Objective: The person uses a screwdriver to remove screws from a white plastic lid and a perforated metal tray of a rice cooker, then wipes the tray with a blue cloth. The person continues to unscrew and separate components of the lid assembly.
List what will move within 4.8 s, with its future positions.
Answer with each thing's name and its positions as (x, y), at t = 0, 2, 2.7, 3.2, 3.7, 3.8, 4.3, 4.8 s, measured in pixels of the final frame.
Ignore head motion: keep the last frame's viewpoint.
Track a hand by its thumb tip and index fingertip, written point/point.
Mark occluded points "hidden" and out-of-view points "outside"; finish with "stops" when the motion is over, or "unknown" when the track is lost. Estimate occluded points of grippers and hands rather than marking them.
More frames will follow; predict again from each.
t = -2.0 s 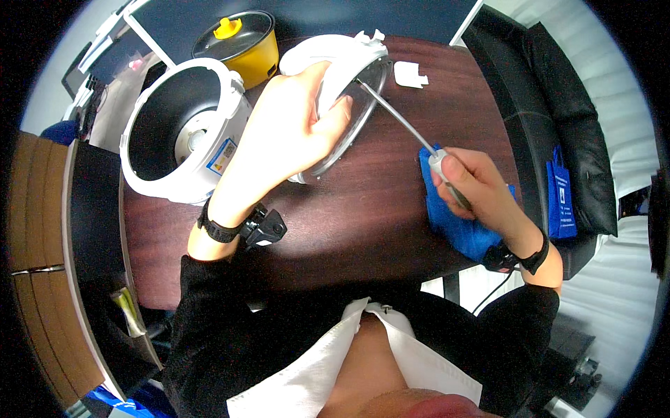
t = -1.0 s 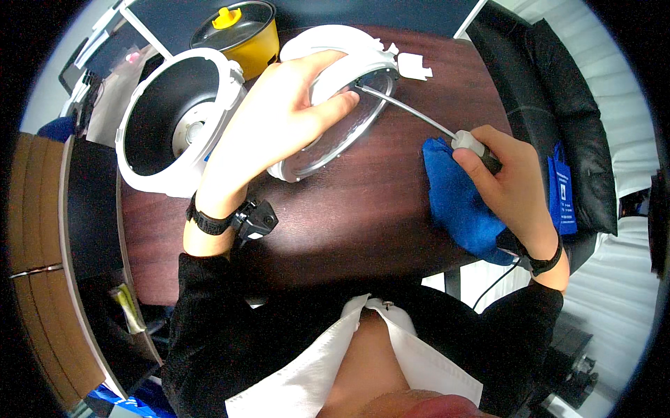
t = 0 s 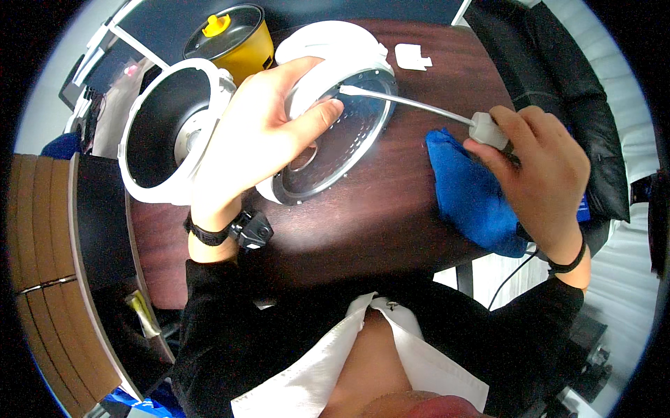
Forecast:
white lid with perforated metal plate: (330, 130) (325, 120) (343, 77) (336, 76) (325, 67) (322, 65) (320, 46) (320, 98)
screwdriver with grey and white handle: (452, 116) (426, 129) (422, 118) (404, 118) (378, 134) (378, 134) (379, 122) (434, 106)
left hand: (340, 110)/(331, 80) (325, 106)/(303, 68) (328, 84)/(312, 62) (318, 67)/(299, 57) (304, 59)/(282, 50) (304, 60)/(280, 50) (306, 56)/(283, 37) (310, 84)/(297, 51)
right hand: (479, 148)/(498, 114) (439, 144)/(448, 158) (442, 141)/(461, 159) (419, 139)/(437, 165) (400, 137)/(394, 188) (398, 137)/(393, 190) (401, 128)/(395, 177) (442, 136)/(471, 117)

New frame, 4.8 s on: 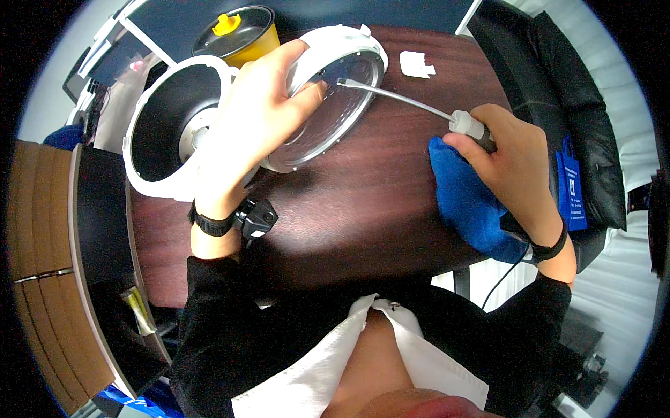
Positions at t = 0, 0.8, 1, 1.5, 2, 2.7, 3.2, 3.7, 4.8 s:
white lid with perforated metal plate: (329, 100) (326, 124) (326, 127) (327, 133) (337, 131) (337, 130) (338, 132) (341, 132) (368, 92)
screwdriver with grey and white handle: (438, 112) (433, 113) (432, 115) (436, 114) (436, 117) (431, 119) (427, 127) (446, 126) (446, 34)
left hand: (320, 86)/(307, 54) (329, 103)/(317, 69) (329, 105)/(318, 71) (334, 106)/(318, 78) (338, 108)/(326, 73) (334, 104)/(323, 71) (333, 105)/(324, 72) (339, 111)/(334, 80) (326, 58)/(319, 62)
right hand: (445, 140)/(473, 123) (443, 139)/(473, 120) (444, 141)/(473, 123) (452, 140)/(479, 123) (445, 142)/(475, 130) (437, 143)/(465, 136) (433, 147)/(457, 147) (459, 145)/(476, 135) (426, 61)/(429, 61)

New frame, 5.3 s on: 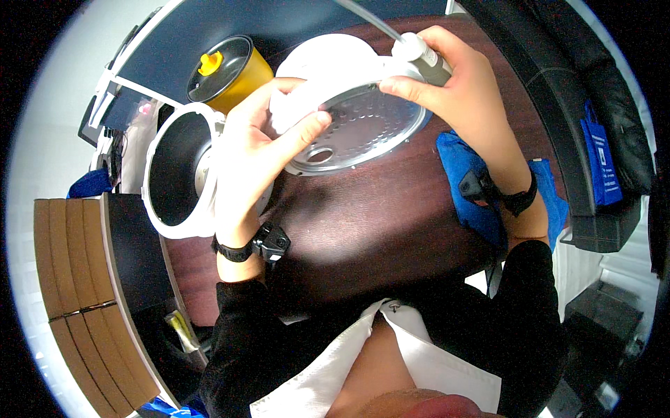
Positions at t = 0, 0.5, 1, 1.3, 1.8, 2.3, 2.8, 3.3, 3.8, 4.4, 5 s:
white lid with perforated metal plate: (351, 118) (339, 130) (320, 122) (296, 96) (287, 101) (294, 103) (293, 103) (281, 84) (264, 80) (260, 80) (309, 130)
screwdriver with grey and white handle: (398, 39) (353, 70) (406, 53) (388, 80) (380, 103) (377, 109) (382, 111) (377, 105) (372, 106) (365, 110) (419, 57)
left hand: (329, 120)/(312, 95) (342, 131)/(334, 101) (310, 107)/(292, 96) (275, 86)/(263, 85) (276, 86)/(263, 81) (282, 91)/(266, 82) (289, 91)/(266, 81) (285, 91)/(266, 77) (277, 89)/(256, 70) (267, 89)/(246, 73) (292, 95)/(292, 84)
right hand: (386, 85)/(401, 57) (367, 116)/(382, 71) (412, 80)/(424, 91) (407, 101)/(431, 110) (403, 133)/(418, 127) (403, 133)/(425, 138) (407, 135)/(430, 141) (402, 126)/(416, 130) (393, 116)/(401, 139) (387, 112)/(393, 147) (427, 71)/(443, 93)

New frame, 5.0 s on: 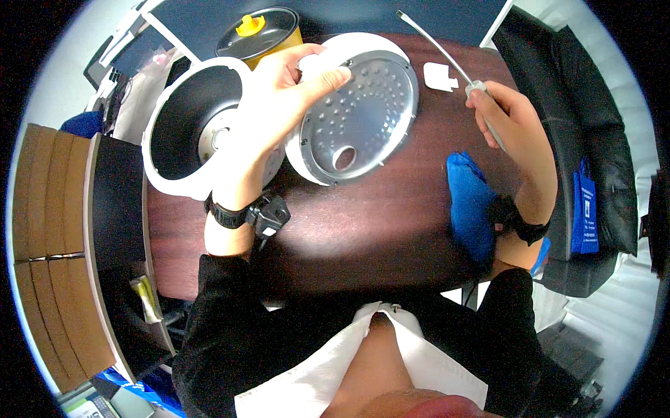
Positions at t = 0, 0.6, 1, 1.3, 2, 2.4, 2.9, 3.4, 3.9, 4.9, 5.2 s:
white lid with perforated metal plate: (353, 113) (381, 143) (363, 150) (366, 159) (368, 164) (359, 185) (359, 185) (359, 185) (359, 185) (359, 185) (370, 202)
screwdriver with grey and white handle: (467, 79) (477, 79) (459, 113) (458, 111) (489, 115) (483, 127) stops
blue cloth: (473, 207) (473, 207) (473, 207) (473, 207) (473, 207) (473, 207) (478, 221) (377, 219) (434, 206) (468, 205) (471, 201)
left hand: (346, 75)/(342, 66) (358, 91)/(359, 83) (329, 104)/(323, 98) (332, 135)/(316, 111) (361, 209)/(367, 149) (332, 226)/(352, 170) (331, 224)/(345, 157) (334, 224)/(341, 162) (333, 226)/(347, 159) (321, 156)/(318, 146) (328, 160)/(320, 154)
right hand: (468, 93)/(474, 115) (480, 94)/(484, 110) (459, 120)/(479, 128) (457, 118)/(478, 125) (496, 123)/(504, 129) (492, 141)/(496, 134) (473, 210)/(473, 182) (366, 226)/(355, 194) (438, 211)/(427, 185) (440, 195)/(444, 156) (444, 190)/(450, 150)

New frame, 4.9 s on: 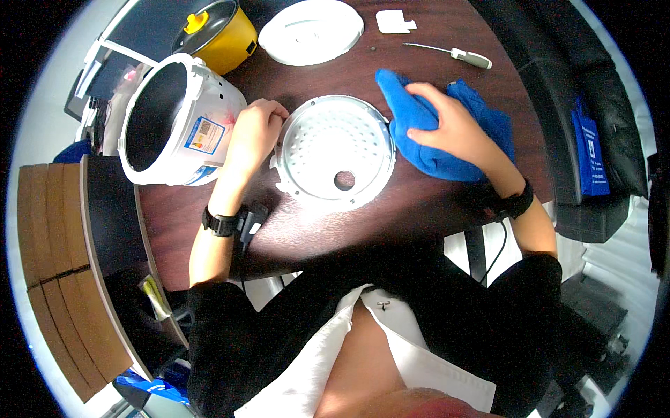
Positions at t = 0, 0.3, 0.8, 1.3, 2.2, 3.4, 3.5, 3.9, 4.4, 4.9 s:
white lid with perforated metal plate: (335, 153) (336, 152) (333, 142) (336, 151) (344, 157) (362, 110) (367, 113) (379, 104) (385, 114) (402, 112)
blue cloth: (440, 134) (444, 128) (450, 118) (402, 115) (435, 155) (424, 126) (431, 125) (384, 111) (353, 124) (387, 164)
left hand: (284, 120)/(281, 112) (293, 123)/(286, 119) (288, 114)/(275, 99) (321, 130)/(308, 101) (334, 155)/(348, 95) (363, 150)/(366, 102) (363, 151)/(367, 99) (397, 132)/(395, 74) (398, 136)/(402, 70) (408, 137)/(418, 70)
right hand: (411, 133)/(408, 92) (414, 127)/(412, 84) (429, 111)/(425, 67) (405, 123)/(388, 86) (435, 121)/(411, 73) (449, 92)/(430, 55) (456, 91)/(437, 54) (448, 105)/(424, 60) (446, 135)/(419, 84) (460, 129)/(430, 77)

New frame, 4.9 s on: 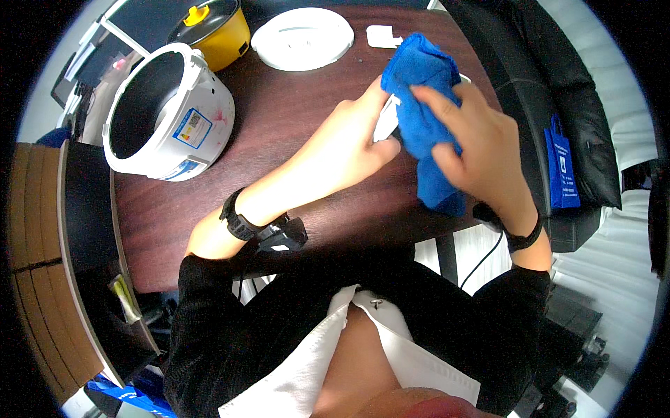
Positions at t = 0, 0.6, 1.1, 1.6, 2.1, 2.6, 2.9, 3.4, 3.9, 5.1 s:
white lid with perforated metal plate: (388, 117) (397, 98) (341, 112) (359, 107) (360, 99) (342, 111) (343, 100) (346, 87) (321, 93) (342, 78)
blue cloth: (427, 115) (450, 114) (393, 115) (408, 116) (412, 119) (384, 124) (400, 110) (402, 108) (372, 111) (386, 102)
left hand: (392, 142)/(406, 81) (385, 120)/(392, 93) (355, 117)/(355, 86) (358, 121)/(360, 89) (358, 118)/(361, 86) (360, 117)/(356, 103) (345, 118)/(345, 106) (340, 107)/(344, 84) (322, 110)/(327, 89) (341, 104)/(344, 74)
right hand: (440, 135)/(418, 87) (470, 132)/(455, 82) (417, 128)/(389, 83) (427, 115)/(400, 75) (427, 116)/(403, 76) (415, 132)/(383, 85) (424, 110)/(399, 61) (415, 104)/(399, 54) (389, 112)/(360, 63) (400, 93)/(384, 57)

